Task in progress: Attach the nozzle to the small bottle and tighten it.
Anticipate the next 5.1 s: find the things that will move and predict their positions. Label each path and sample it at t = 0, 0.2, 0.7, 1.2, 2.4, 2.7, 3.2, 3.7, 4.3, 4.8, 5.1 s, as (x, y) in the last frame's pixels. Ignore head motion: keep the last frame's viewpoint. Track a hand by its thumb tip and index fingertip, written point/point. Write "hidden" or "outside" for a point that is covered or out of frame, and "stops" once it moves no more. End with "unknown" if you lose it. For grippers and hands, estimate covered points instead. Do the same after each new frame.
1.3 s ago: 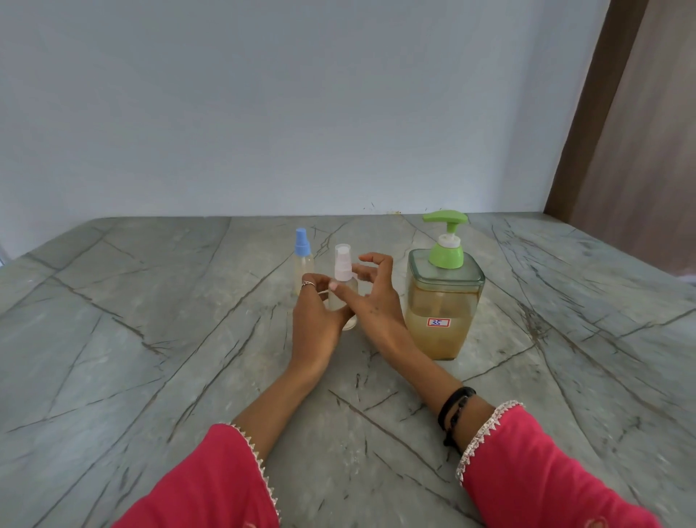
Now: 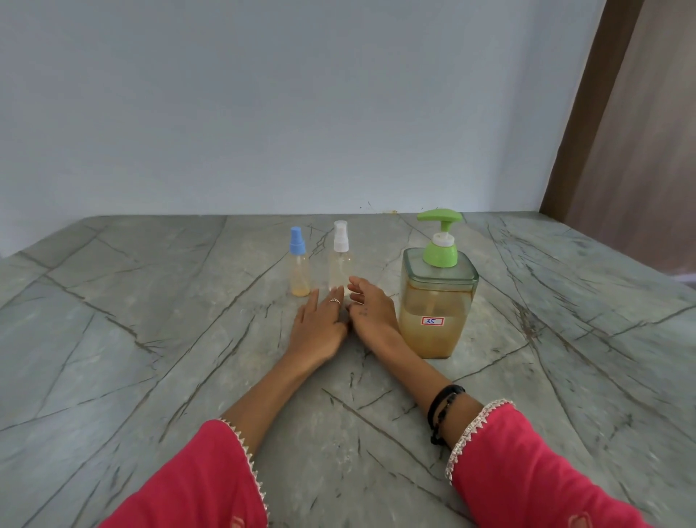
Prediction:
square soap dispenser with green pump: (436, 299) (436, 299) (436, 299) (436, 299) (435, 268) (435, 268) (437, 262) (434, 258) (431, 252) stops
left hand: (341, 313)/(338, 279) (340, 315)/(339, 280) (354, 306)/(364, 286) (420, 311)/(393, 262) (457, 281)/(405, 240) (462, 284)/(414, 239) (417, 285)/(406, 261) (418, 289)/(415, 269) (416, 292)/(403, 255) (427, 301)/(413, 257) (382, 276)/(352, 248)
right hand: (357, 308)/(351, 276) (358, 311)/(351, 277) (361, 313)/(349, 284) (449, 306)/(491, 270) (458, 261)/(468, 255) (439, 282)/(467, 252) (462, 276)/(473, 275) (446, 286)/(460, 261) (440, 296)/(446, 262) (450, 297)/(448, 262) (422, 279)/(415, 271)

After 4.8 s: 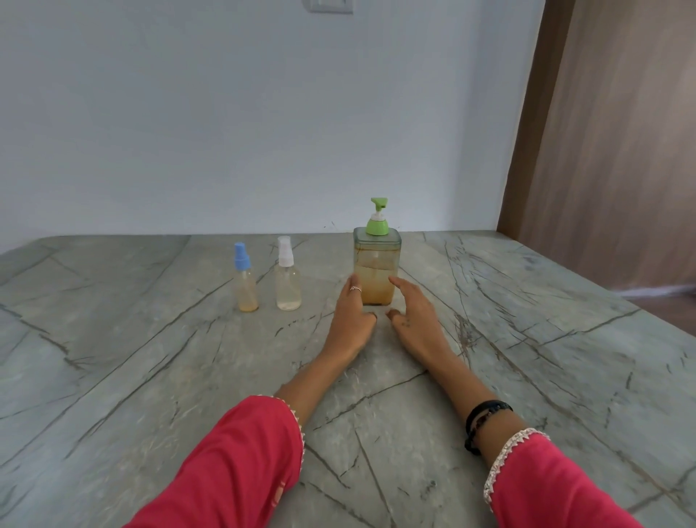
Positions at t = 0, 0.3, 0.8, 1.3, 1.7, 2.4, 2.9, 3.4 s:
small clear spray bottle with white nozzle: (287, 274) (287, 274) (286, 274) (309, 268) stops
small spray bottle with blue nozzle: (245, 279) (245, 279) (245, 279) (245, 279) (245, 279) (278, 270) stops
left hand: (371, 313)/(358, 271) (323, 289)/(294, 262) (284, 304)/(267, 282) (305, 299)/(301, 275) (219, 311)/(216, 294) (272, 287)/(268, 277) (292, 270)/(294, 261) (363, 292)/(358, 264)
right hand: (392, 309)/(391, 275) (360, 292)/(355, 284) (296, 295)/(308, 283) (309, 289)/(326, 272) (282, 295)/(281, 300) (278, 287)/(289, 282) (329, 261)/(352, 254) (354, 272)/(399, 256)

